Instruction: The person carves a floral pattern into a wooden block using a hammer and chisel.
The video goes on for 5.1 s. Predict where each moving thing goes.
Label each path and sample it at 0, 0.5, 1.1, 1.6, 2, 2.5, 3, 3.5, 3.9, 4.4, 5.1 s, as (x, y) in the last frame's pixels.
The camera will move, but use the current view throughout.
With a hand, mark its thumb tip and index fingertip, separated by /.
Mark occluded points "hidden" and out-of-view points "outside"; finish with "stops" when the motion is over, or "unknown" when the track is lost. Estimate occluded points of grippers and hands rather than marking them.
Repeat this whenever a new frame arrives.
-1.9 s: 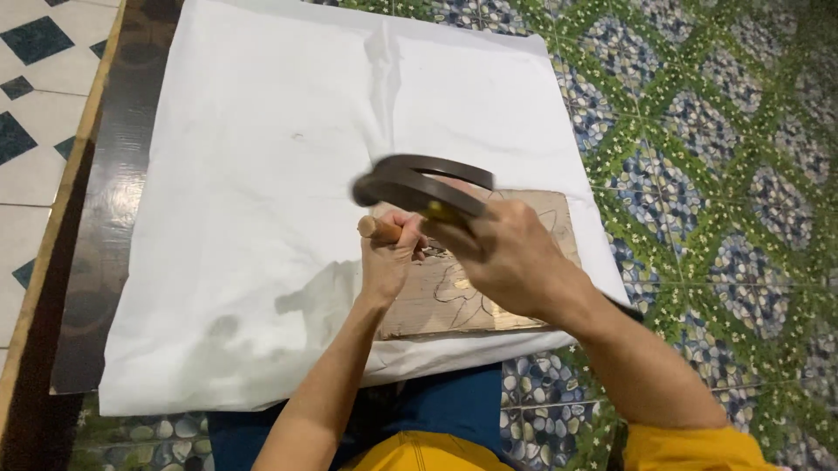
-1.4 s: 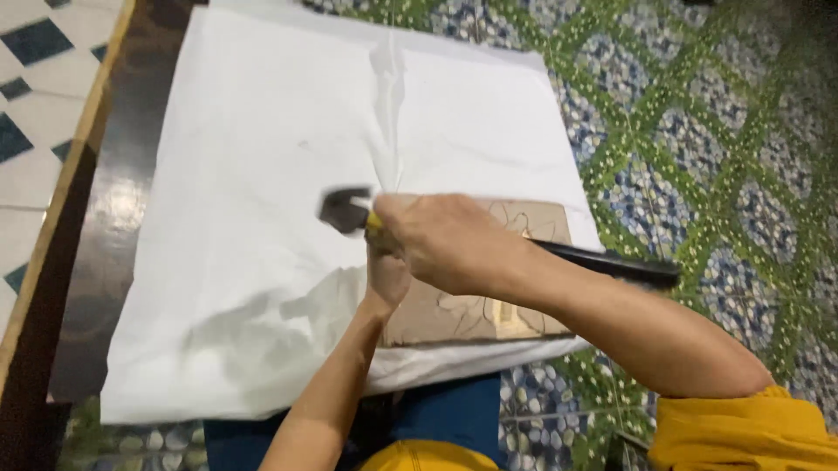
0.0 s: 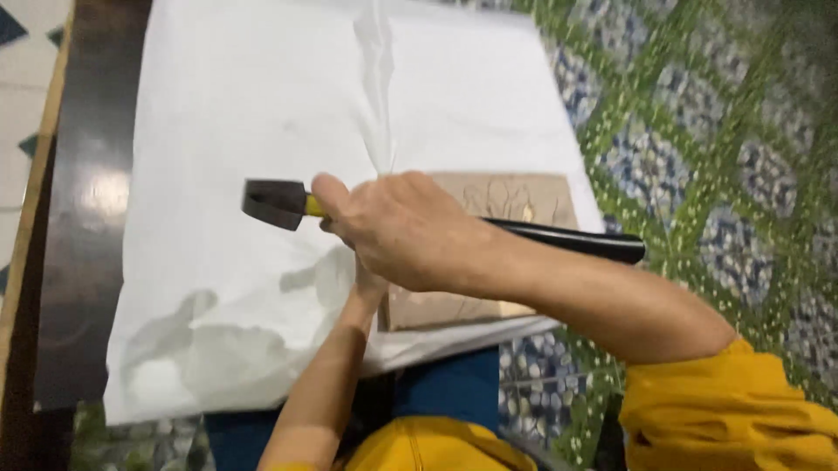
claw hammer with yellow and black handle: (399, 217) (423, 235) (468, 221) (479, 227) (468, 228) (493, 242) (439, 252) (484, 263) (442, 250) (574, 271) (541, 279)
wood-handled chisel: hidden hidden (384, 240) (398, 244) (398, 246) (407, 248) hidden hidden hidden (398, 253) (325, 248)
wooden block with carved flower: (479, 249) (479, 249) (479, 249) (479, 249) (479, 249) (479, 249) (479, 249) (479, 249) (479, 249) (479, 249) (457, 239)
left hand: (371, 252)/(370, 264) (411, 219)/(411, 235) (407, 216)/(407, 236) (426, 218)/(417, 242) (426, 223)/(417, 243) (431, 248)/(417, 258) (428, 255)/(413, 229) (425, 271)/(418, 258) (418, 269)/(415, 266) (414, 231)/(417, 242) (330, 235)/(348, 217)
right hand: (353, 220)/(345, 208) (359, 230)/(347, 223) (441, 233)/(433, 236) (451, 227)/(469, 255) (435, 224)/(448, 246) (424, 243)/(425, 233) (397, 262)/(399, 249) (417, 268)/(410, 258) (403, 272)/(385, 248) (555, 234)/(562, 231) (531, 249)/(541, 250)

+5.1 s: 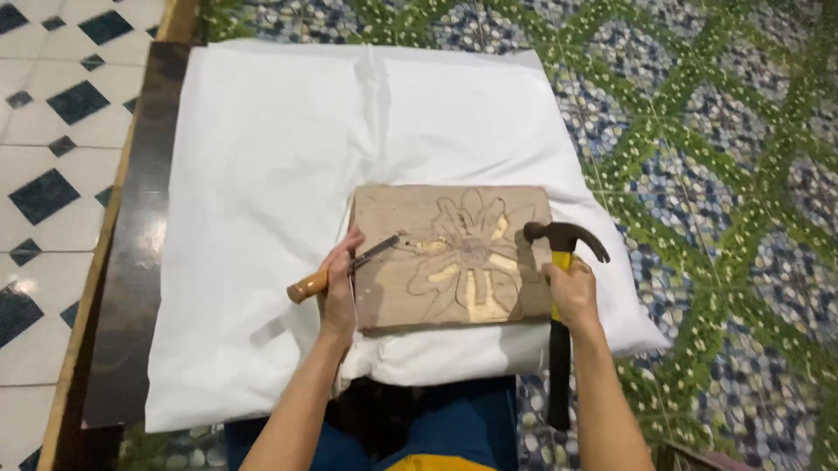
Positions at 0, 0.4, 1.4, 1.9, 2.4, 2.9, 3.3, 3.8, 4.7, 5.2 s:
claw hammer with yellow and black handle: (560, 301) (587, 318) (560, 314) (594, 309) (545, 315) (519, 305) (488, 278) (462, 263) (349, 220) (342, 219)
wood-handled chisel: (340, 270) (357, 291) (313, 282) (365, 237) (358, 223) (343, 234) (331, 245) (329, 247) (330, 246) (322, 246)
wooden block with carved flower: (453, 255) (465, 273) (437, 273) stops
left hand: (345, 257)/(363, 241) (366, 281)/(378, 262) (325, 266)/(343, 248) (383, 218)/(379, 196) (369, 211)/(373, 212) (340, 209)/(349, 226) (323, 217)/(323, 240) (318, 215)/(330, 238) (350, 226)/(355, 236) (345, 224)/(350, 239)
right hand: (547, 270)/(559, 272) (566, 287)/(578, 285) (536, 277)/(538, 271) (582, 271)/(585, 284) (529, 283)/(530, 292) (498, 271)/(498, 298) (460, 258)/(466, 276) (423, 246)/(438, 261) (271, 229)/(274, 219) (277, 228)/(272, 224)

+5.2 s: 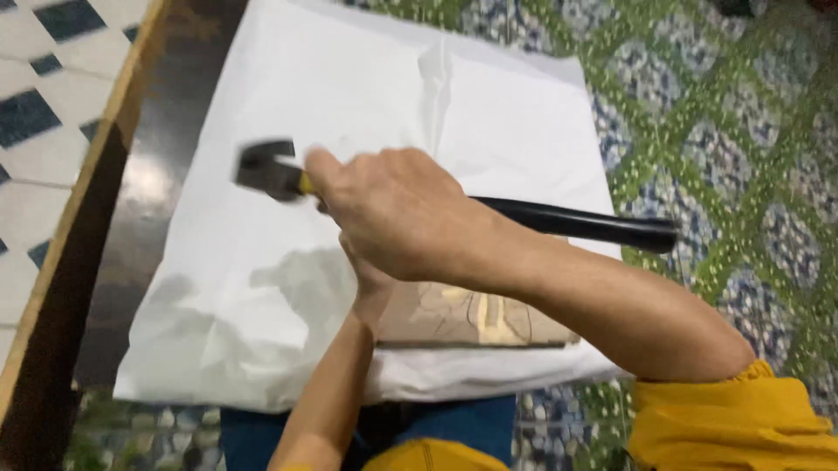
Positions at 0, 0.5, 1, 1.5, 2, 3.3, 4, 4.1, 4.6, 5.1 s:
claw hammer with yellow and black handle: (419, 203) (442, 214) (529, 230) (614, 315) (640, 339) (646, 347) (646, 343) (646, 338) (631, 324) (631, 325)
wood-handled chisel: (359, 223) (352, 222) (410, 216) (487, 225) (506, 264) stops
left hand: (386, 203)/(390, 220) (388, 205)/(391, 226) (432, 189)/(420, 187) (522, 221)/(528, 207) (551, 273)/(535, 262) (555, 262)/(537, 256) (545, 271)/(533, 263) (545, 265)/(532, 262) (540, 255)/(527, 261) (549, 254)/(530, 263)
right hand: (350, 202)/(343, 197) (366, 218)/(370, 208) (499, 217)/(491, 230) (603, 298)/(597, 288) (644, 327)/(607, 335) (637, 339)/(623, 330) (639, 339)/(623, 330) (639, 337)/(623, 327) (626, 326)/(606, 316) (624, 324)/(605, 318)

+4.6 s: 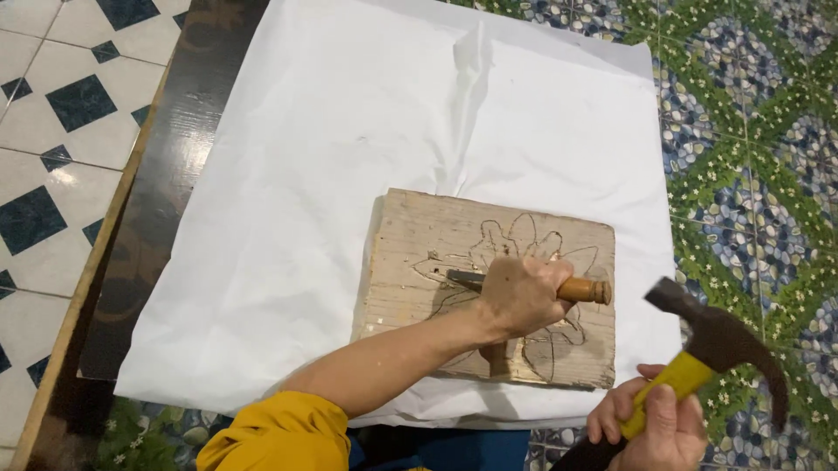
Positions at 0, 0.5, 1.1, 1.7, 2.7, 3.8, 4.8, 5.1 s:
claw hammer with yellow and black handle: (674, 386) (674, 385) (681, 385) (638, 375) (613, 368) (671, 373) (641, 368) (624, 356)
wood-handled chisel: (533, 285) (532, 286) (531, 283) (526, 284) (505, 276) (524, 277) (518, 276) (510, 270)
left hand: (569, 285)/(554, 289) (580, 285)/(557, 292) (565, 278)/(553, 288) (545, 275)/(543, 290) (549, 292)/(532, 265) (573, 292)/(556, 279) (531, 272)/(538, 287) (538, 271)/(538, 278)
right hand: (667, 388)/(643, 370) (664, 384)/(642, 371) (669, 388)/(650, 373) (642, 372)/(627, 373) (610, 356)/(602, 368) (661, 367)/(646, 369) (634, 358)/(627, 363) (623, 349)/(613, 357)

